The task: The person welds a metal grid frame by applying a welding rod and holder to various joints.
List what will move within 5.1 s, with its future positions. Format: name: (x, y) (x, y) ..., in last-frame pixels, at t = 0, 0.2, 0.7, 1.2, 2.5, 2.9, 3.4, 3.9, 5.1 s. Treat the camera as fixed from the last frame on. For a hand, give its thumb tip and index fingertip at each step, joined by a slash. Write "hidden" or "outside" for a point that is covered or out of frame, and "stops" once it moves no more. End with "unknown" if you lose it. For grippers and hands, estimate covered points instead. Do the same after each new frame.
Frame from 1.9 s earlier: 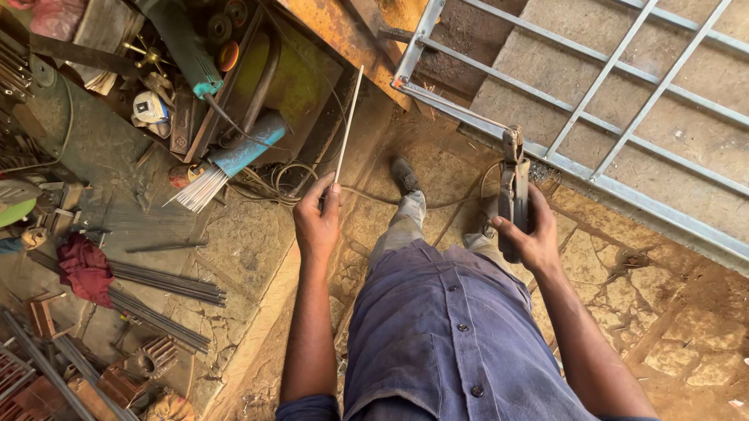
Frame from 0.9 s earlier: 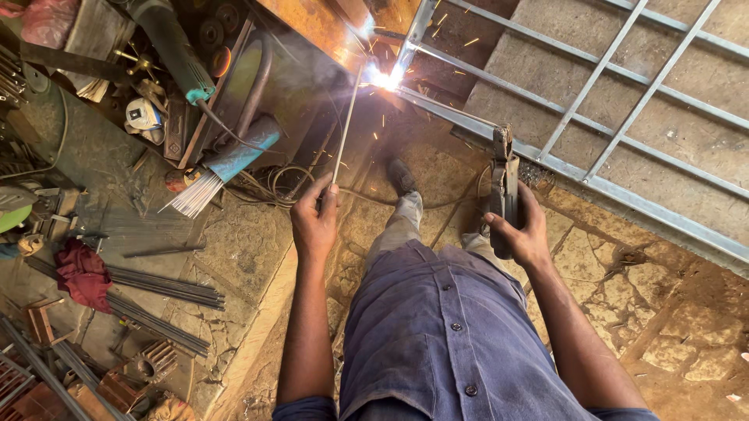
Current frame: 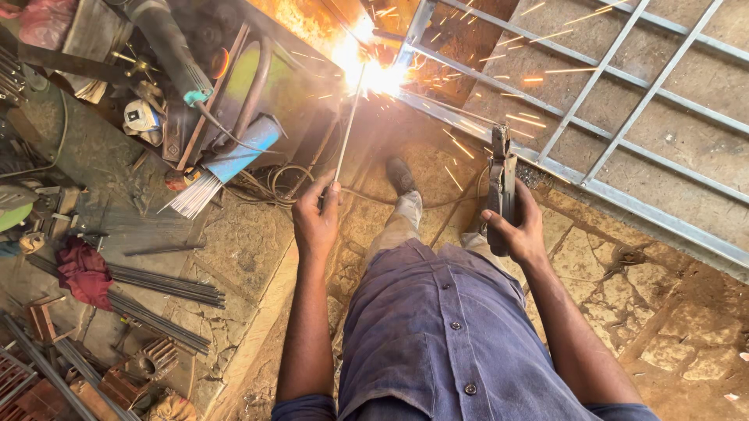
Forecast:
black electrode holder: (501, 191) (500, 190) (500, 190) (497, 189) (550, 166) (539, 171) (541, 166) (545, 163) (538, 167)
loose welding rod: (349, 124) (350, 125) (352, 124) (353, 124) (349, 135) (348, 136) (350, 140) (345, 145) (343, 143)
left hand: (336, 185)/(334, 171) (336, 186)/(335, 172) (339, 183)/(335, 171) (339, 184)/(335, 172) (340, 192)/(336, 180) (339, 193)/(335, 183) stops
right hand: (487, 215)/(507, 178) (486, 215)/(508, 177) (485, 216)/(507, 176) (483, 215)/(502, 177) (543, 196)/(564, 141) (535, 206)/(554, 151) (543, 187)/(549, 144) (551, 166)/(546, 138) (541, 169)/(540, 144)

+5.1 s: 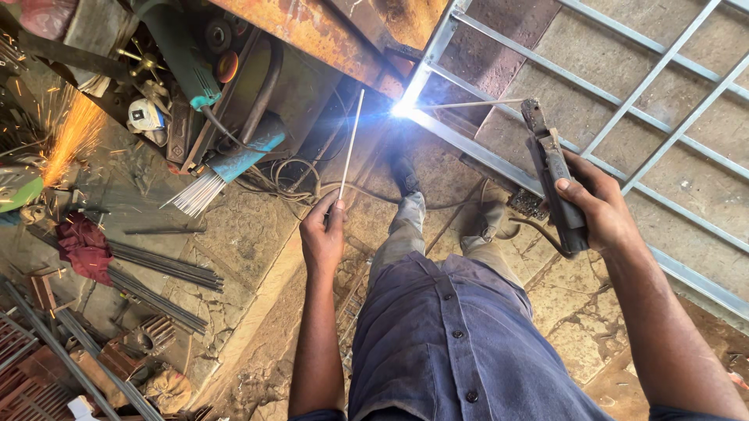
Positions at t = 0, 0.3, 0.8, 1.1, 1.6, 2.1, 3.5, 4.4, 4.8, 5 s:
black electrode holder: (555, 179) (555, 184) (679, 241) (736, 285) (732, 284) (688, 240) outside outside outside outside
loose welding rod: (350, 145) (353, 146) (411, 133) (471, 132) (508, 145) (503, 149) (685, 156) (656, 162) stops
welding electrode rod: (470, 104) (477, 104) outside outside outside outside outside outside outside outside
left hand: (340, 203)/(339, 189) (342, 204)/(342, 192) (392, 192)/(390, 179) (447, 195)/(448, 174) (481, 192)/(494, 173) (477, 193)/(491, 175) (691, 174)/(695, 164) outside outside outside
right hand: (557, 182)/(559, 152) (556, 184)/(556, 154) (747, 256)/(653, 221) outside/(698, 259) (711, 296)/(692, 271) (662, 245)/(662, 236) outside outside outside outside

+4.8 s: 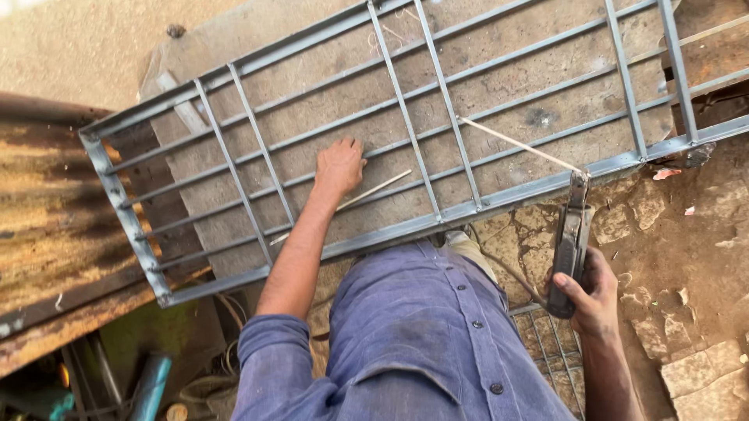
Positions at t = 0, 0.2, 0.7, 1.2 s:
black electrode holder: (570, 246) (577, 238) (547, 233) (539, 228)
welding electrode rod: (520, 144) (520, 141) (484, 145) (472, 145)
right hand: (558, 274)/(568, 246) (567, 267)/(574, 240) (543, 260)/(549, 229) (532, 253)/(540, 225)

